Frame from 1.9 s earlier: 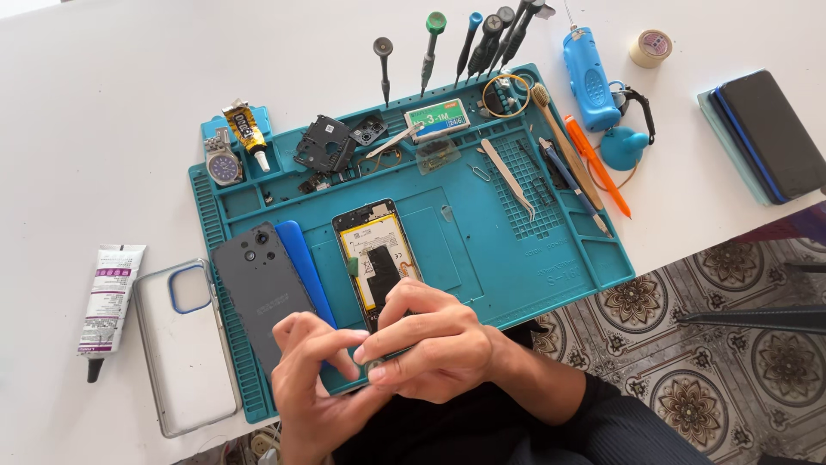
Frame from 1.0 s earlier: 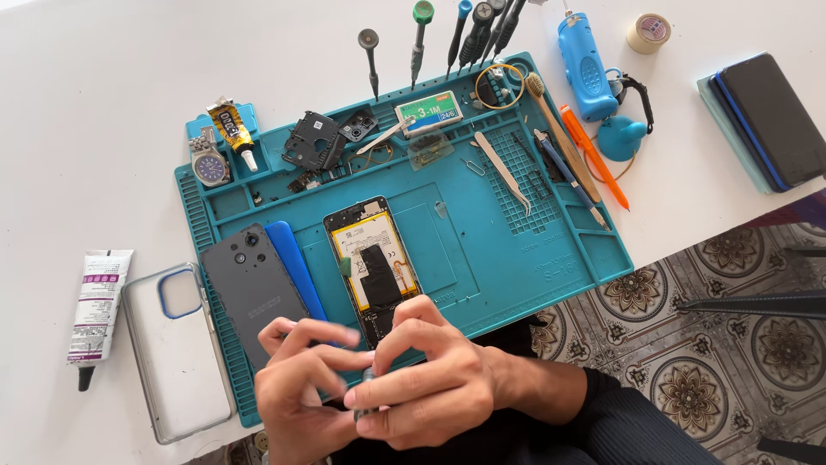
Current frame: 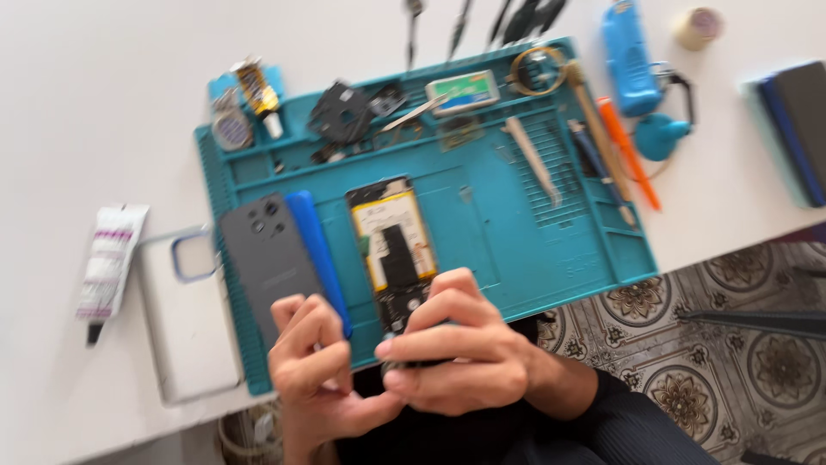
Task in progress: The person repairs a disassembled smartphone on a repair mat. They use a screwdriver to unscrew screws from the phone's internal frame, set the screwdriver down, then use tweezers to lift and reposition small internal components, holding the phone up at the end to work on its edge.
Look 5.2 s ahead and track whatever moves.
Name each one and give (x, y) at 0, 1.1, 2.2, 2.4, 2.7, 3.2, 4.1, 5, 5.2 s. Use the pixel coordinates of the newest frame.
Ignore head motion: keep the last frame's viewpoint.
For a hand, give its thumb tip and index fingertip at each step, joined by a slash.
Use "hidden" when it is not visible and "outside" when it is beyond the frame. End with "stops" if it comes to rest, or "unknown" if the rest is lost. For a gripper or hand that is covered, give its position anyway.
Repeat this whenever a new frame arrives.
grey metal precision screwdriver: (391, 355) (454, 305) (445, 341) (452, 341) (453, 346) (444, 346) (441, 338) (444, 313) (443, 311)
left hand: (402, 381)/(334, 387) (383, 381)/(372, 373) (432, 390)/(373, 381) (437, 399)/(378, 381) (453, 405)/(390, 376) (440, 398)/(401, 341) (428, 407)/(403, 365) (433, 392)/(408, 343) (432, 393)/(409, 343)
right hand: (392, 378)/(397, 375) (449, 316)/(478, 289) (446, 360)/(457, 356) (454, 359)/(464, 354) (448, 368)/(459, 367) (439, 371)/(452, 369) (451, 351)/(471, 327) (460, 318)/(468, 295) (458, 312)/(468, 291)

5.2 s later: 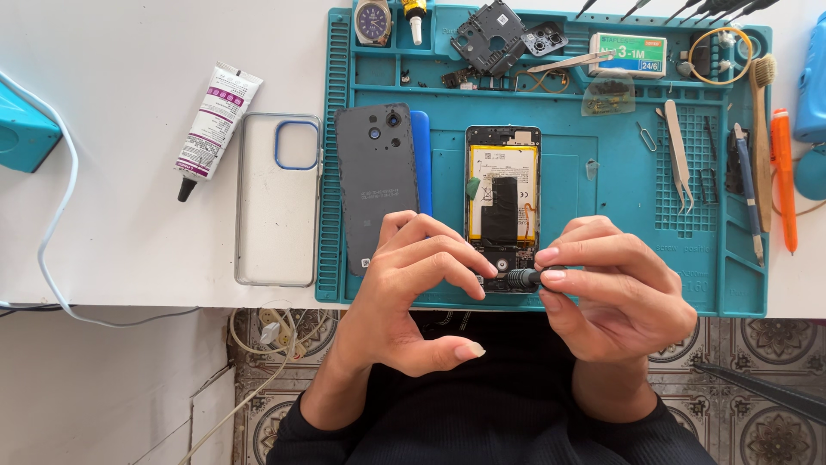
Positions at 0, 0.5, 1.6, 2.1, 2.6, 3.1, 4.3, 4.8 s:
grey metal precision screwdriver: (523, 278) (519, 278) (523, 287) (517, 285) (517, 289) (519, 282) (676, 223) (674, 228)
left hand: (484, 352)/(468, 296) (488, 359)/(473, 299) (489, 373)/(483, 259) (491, 378)/(485, 239) (469, 372)/(473, 237) (456, 311)/(450, 229) (482, 287)/(478, 277) (527, 279)/(517, 268)
right hand: (539, 283)/(557, 266) (529, 279)/(546, 265) (516, 297)/(541, 289) (520, 296)/(540, 287) (514, 295)/(554, 284) (511, 294)/(554, 281) (698, 211)/(720, 197) (726, 208)/(743, 210)

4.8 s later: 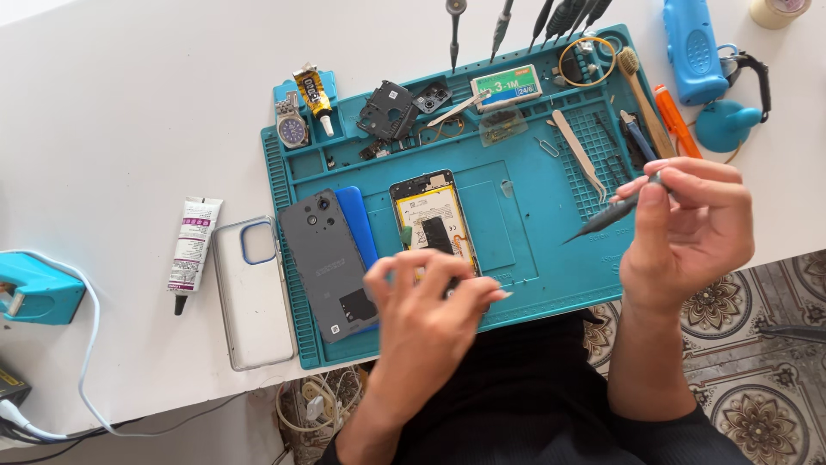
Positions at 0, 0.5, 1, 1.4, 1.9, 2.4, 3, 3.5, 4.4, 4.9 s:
grey metal precision screwdriver: (612, 214) (590, 182) (601, 200) (611, 215) stops
opened smartphone with exposed battery: (436, 238) (436, 238) (436, 238) (445, 249) (448, 235) (450, 204) (442, 208) stops
curved metal tweezers: (578, 154) (578, 154) (565, 129) (522, 125) (535, 194) (514, 104) (531, 147) (537, 165) (549, 169) (548, 175)
left hand: (501, 298)/(488, 291) (425, 287)/(411, 248) (455, 237)/(370, 187) (504, 251)/(409, 165) (478, 259)/(449, 152) (446, 240)/(462, 158) (459, 249)/(468, 180) (471, 281)/(498, 217) (474, 292)/(499, 213) (475, 297)/(498, 214)
right hand: (652, 183)/(671, 180) (630, 161)/(639, 148) (571, 146)/(586, 139) (542, 144)/(548, 125) (538, 202)/(549, 180) (531, 107)/(539, 80) (543, 164)/(529, 150) (540, 174)/(529, 171) (562, 180)/(531, 175) (558, 185)/(533, 175)

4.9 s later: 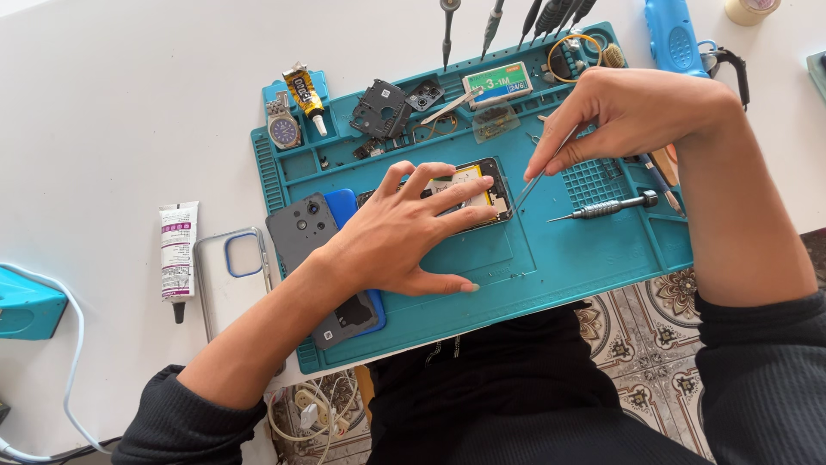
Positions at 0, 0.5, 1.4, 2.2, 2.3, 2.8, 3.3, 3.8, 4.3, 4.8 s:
curved metal tweezers: (543, 169) (534, 173) (539, 189) (550, 133) (544, 124) (529, 141) (522, 147) (520, 144) (512, 135) (511, 143)
left hand: (472, 294)/(492, 211) (470, 295)/(493, 210) (476, 291)/(497, 210) (475, 284)/(495, 207) (475, 244)/(500, 207) (464, 225)/(497, 197) (459, 225)/(490, 197) (456, 228)/(490, 197) (453, 231)/(487, 199) (450, 231)/(484, 197)
right hand: (550, 180)/(524, 171) (550, 173)/(527, 171) (555, 183)/(535, 172) (548, 161)/(531, 150) (535, 163)/(523, 152) (522, 179)/(509, 175) (514, 187)/(501, 187) (506, 189)/(492, 186) (493, 191)/(489, 194) (500, 188)/(493, 189)

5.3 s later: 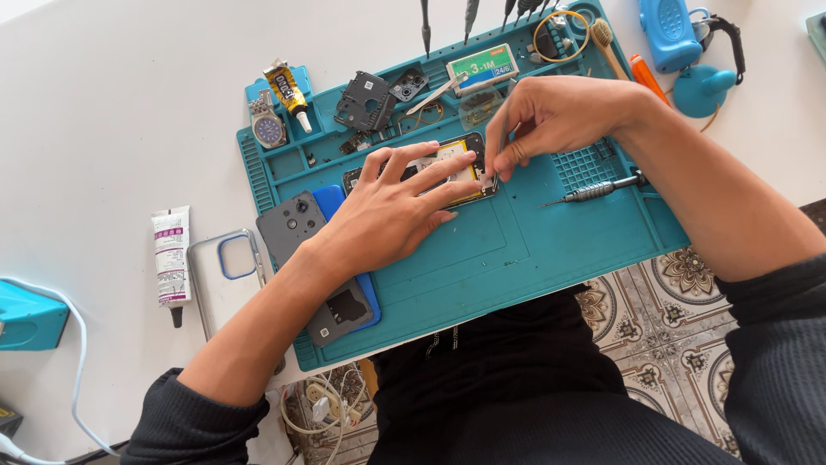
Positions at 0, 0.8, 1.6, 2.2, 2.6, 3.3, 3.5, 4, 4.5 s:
curved metal tweezers: (505, 139) (504, 125) (488, 214) (524, 132) (519, 137) (506, 129) (503, 126) (509, 123) (518, 205)
right hand: (493, 176)/(485, 178) (486, 177)/(481, 179) (492, 256)/(482, 256) (510, 170)/(494, 170) (505, 173)/(487, 172) (495, 176)/(483, 174) (487, 175)/(482, 172) (492, 176)/(482, 178) (519, 240)/(490, 237)

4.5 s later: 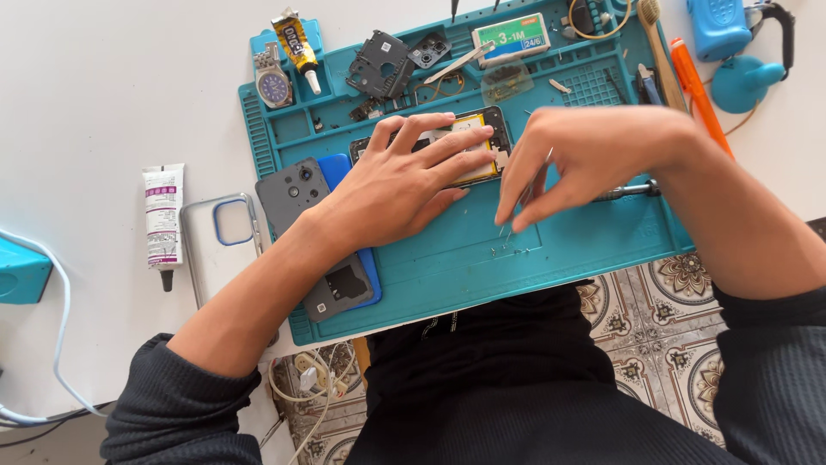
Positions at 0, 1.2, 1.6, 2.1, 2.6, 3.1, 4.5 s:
curved metal tweezers: (529, 191) (546, 90) (544, 88) (542, 81) (521, 188) (557, 88) (541, 112)
left hand: (458, 199)/(488, 159) (464, 191)/(498, 164) (462, 192)/(495, 164) (461, 193)/(496, 163) (461, 195)/(493, 167) (458, 193)/(494, 164) (477, 201)/(497, 137)
right hand: (526, 227)/(496, 222) (519, 130)/(500, 118) (514, 132)/(491, 115) (509, 129)/(487, 120) (513, 230)/(495, 230) (530, 140)/(511, 133) (525, 129)/(514, 112)

